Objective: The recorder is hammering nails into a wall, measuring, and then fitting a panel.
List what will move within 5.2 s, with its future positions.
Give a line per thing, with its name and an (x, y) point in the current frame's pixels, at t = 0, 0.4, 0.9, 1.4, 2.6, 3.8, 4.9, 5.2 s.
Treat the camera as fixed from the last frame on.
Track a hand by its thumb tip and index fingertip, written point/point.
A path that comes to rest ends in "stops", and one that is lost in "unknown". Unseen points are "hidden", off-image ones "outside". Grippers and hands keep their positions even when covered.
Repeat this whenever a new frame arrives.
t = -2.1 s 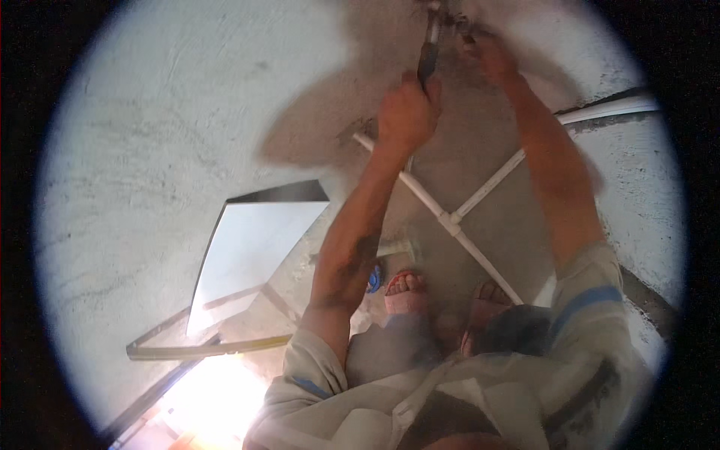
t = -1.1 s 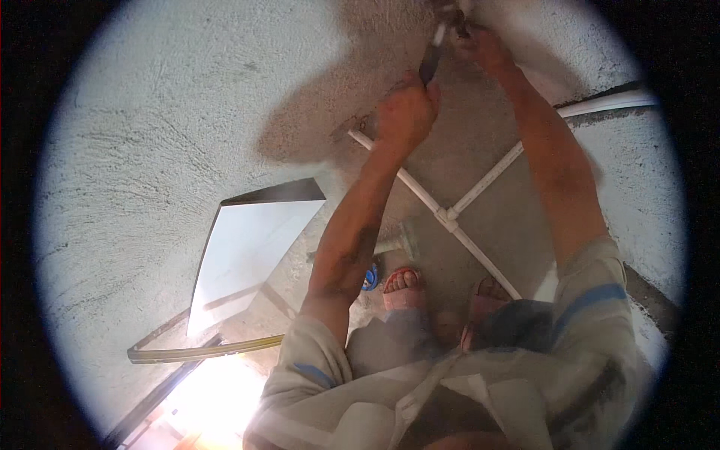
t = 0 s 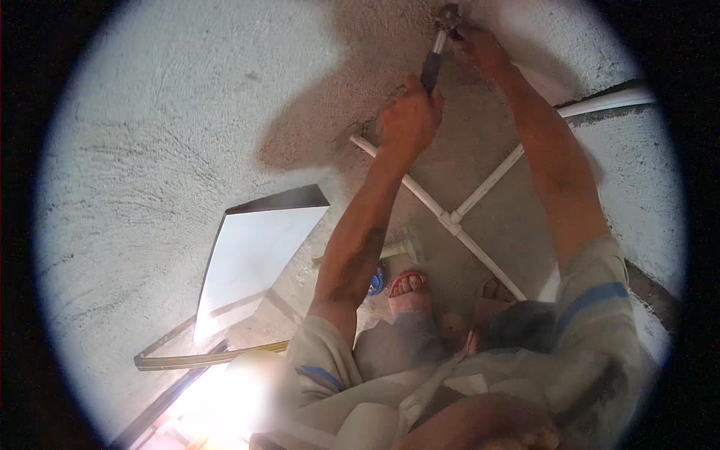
claw hammer with black grip: (432, 63) (226, 37) (385, 145) (381, 84) hidden (469, 83) (421, 95) (385, 106)
short metal chisel: (457, 33) (458, 30) (495, 49) (498, 55) (478, 64) (510, 63) (493, 53) (468, 49)
left hand: (435, 86)/(409, 79) (374, 27)/(371, 22) (391, 171)/(381, 172) (411, 94)/(398, 114) (434, 70)/(429, 80) (463, 91)/(448, 98) (433, 123)/(419, 132) (402, 129)/(390, 140)
right hand: (461, 44)/(460, 32) (461, 46)/(459, 33) (495, 53)/(498, 44) (491, 46)/(497, 51) (474, 54)/(483, 52) (503, 53)/(502, 62) (493, 61)/(493, 49) (462, 30)/(462, 29)

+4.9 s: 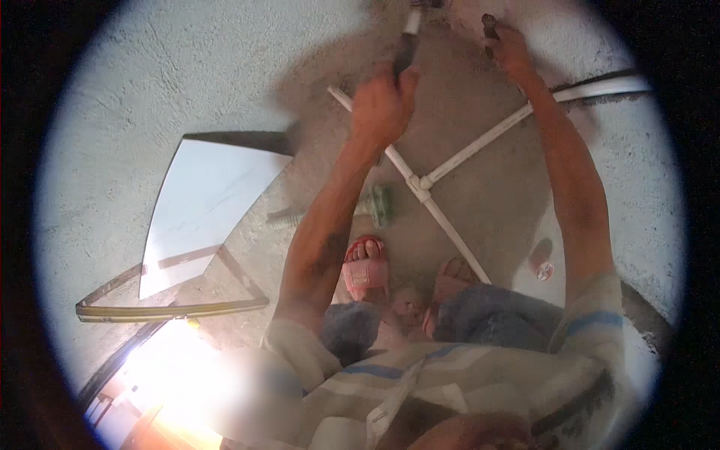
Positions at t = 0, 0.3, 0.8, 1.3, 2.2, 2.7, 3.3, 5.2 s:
claw hammer with black grip: (407, 45) (366, 47) outside (340, 27) (442, 30) (417, 26) (430, 37) hidden
short metal chisel: (489, 32) (464, 22) (472, 8) (467, 19) (471, 22) (466, 22) (468, 7) (453, 2)
left hand: (415, 73)/(398, 82) (380, 69)/(365, 83) outside/(250, 4) outside (436, 46)/(415, 54) (430, 24)/(413, 30) (430, 57)/(409, 62) (382, 10)/outside
right hand: (488, 39)/(490, 28) (462, 4)/(462, 3) (462, 16)/(462, 11) (458, 6)/(456, 10) (460, 14)/(461, 8) (465, 17)/(463, 16) (469, 17)/(469, 14) (458, 13)/(458, 0)

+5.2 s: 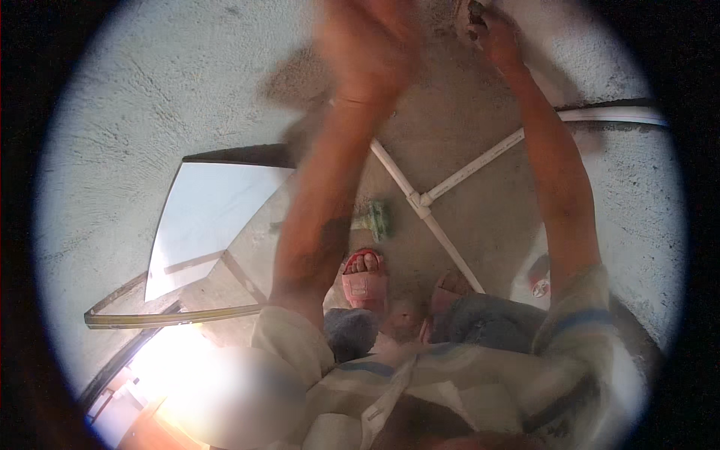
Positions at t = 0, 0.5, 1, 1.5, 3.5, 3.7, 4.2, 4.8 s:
short metal chisel: (476, 15) (486, 13) (493, 18) (484, 18) (478, 9) (486, 19) (453, 32) (432, 38)
right hand: (480, 27)/(481, 13) (494, 17)/(489, 17) (492, 31)/(494, 18) (497, 33)/(497, 21) (472, 10)/(481, 1) (485, 22)/(497, 16) (458, 37)/(458, 26) (443, 37)/(440, 23)

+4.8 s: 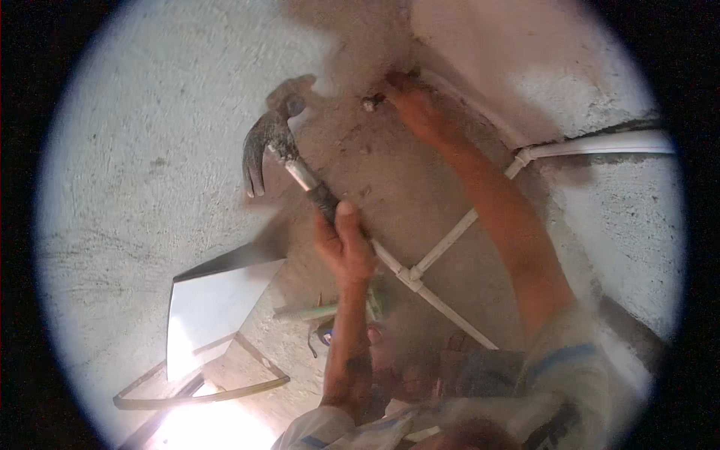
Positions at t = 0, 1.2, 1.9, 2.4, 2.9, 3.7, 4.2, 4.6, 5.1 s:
claw hammer with black grip: (321, 196) (215, 342) (378, 150) (376, 140) (356, 135) (171, 116) (252, 85) (375, 81) (369, 94)
short metal chisel: (379, 99) (385, 86) (403, 85) (409, 82) (403, 80) (415, 66) (415, 63) (436, 66) (421, 72)
left hand: (345, 200)/(351, 210) (277, 290)/(297, 256) (392, 168)/(384, 172) (375, 159)/(363, 163) (349, 160)/(343, 164) (244, 128)/(250, 122) (292, 98)/(300, 106) (373, 114)/(354, 112) (373, 107)/(354, 108)
right hand: (389, 94)/(383, 79) (398, 98)/(389, 79) (403, 93)/(392, 73) (405, 79)/(400, 68) (399, 76)/(396, 63) (411, 67)/(415, 56) (414, 60)/(417, 52) (420, 55)/(422, 50) (404, 48)/(397, 48)

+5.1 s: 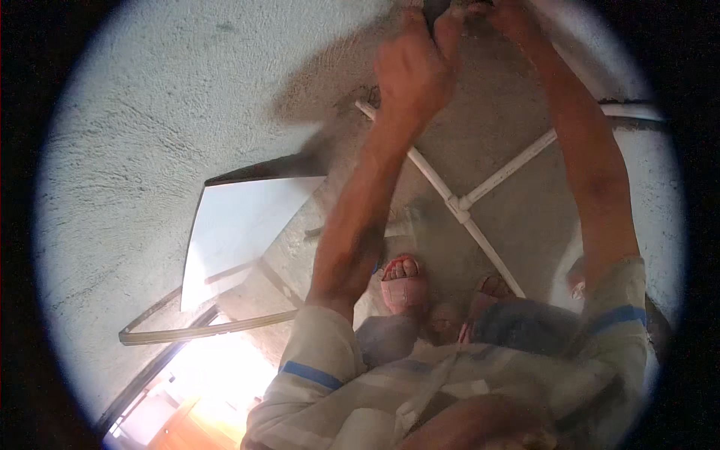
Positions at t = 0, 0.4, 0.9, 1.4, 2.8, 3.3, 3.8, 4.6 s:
claw hammer with black grip: (434, 11) (401, 62) (354, 136) (361, 129) (385, 117) (357, 127) (392, 117) (249, 221)
short metal chisel: (478, 7) (479, 1) (476, 2) (411, 53) (423, 29) (437, 25) stops
left hand: (440, 21)/(415, 25) (414, 85)/(396, 88) (364, 155)/(357, 169) (376, 140)/(384, 157) (397, 120)/(425, 130) (373, 132)/(393, 139) (410, 122)/(418, 136) (272, 192)/(321, 155)
right hand: outside (480, 4)/outside (475, 3)/outside (427, 54)/(415, 34) (435, 31)/(426, 18) (460, 33)/(445, 15) (445, 32)/(437, 18) (445, 18)/(446, 20)

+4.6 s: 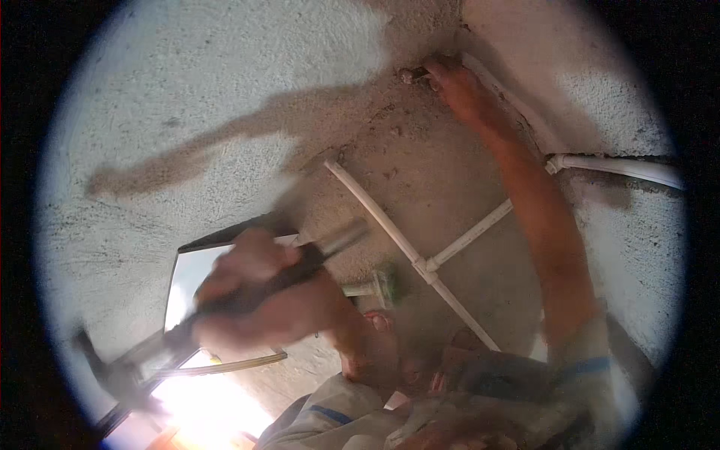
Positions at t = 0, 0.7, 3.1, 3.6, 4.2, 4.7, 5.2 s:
claw hammer with black grip: (219, 313) (349, 167) (382, 131) (398, 135) (323, 206) (337, 206) (400, 172)
short metal chisel: (416, 74) (405, 71) (433, 67) (452, 56) (468, 50) (406, 90) (409, 86)
left hand: (238, 286)/(282, 250) (385, 193)/(383, 192) (396, 152)/(387, 165) (400, 162)/(393, 170) (336, 220)/(341, 232) (349, 211)/(366, 232) (418, 176)/(432, 193)
right hand: (427, 70)/(429, 70) (430, 82)/(421, 63) (429, 77)/(423, 60) (449, 59)/(444, 47) (478, 42)/(480, 40) (431, 93)/(417, 74) (433, 94)/(419, 76)

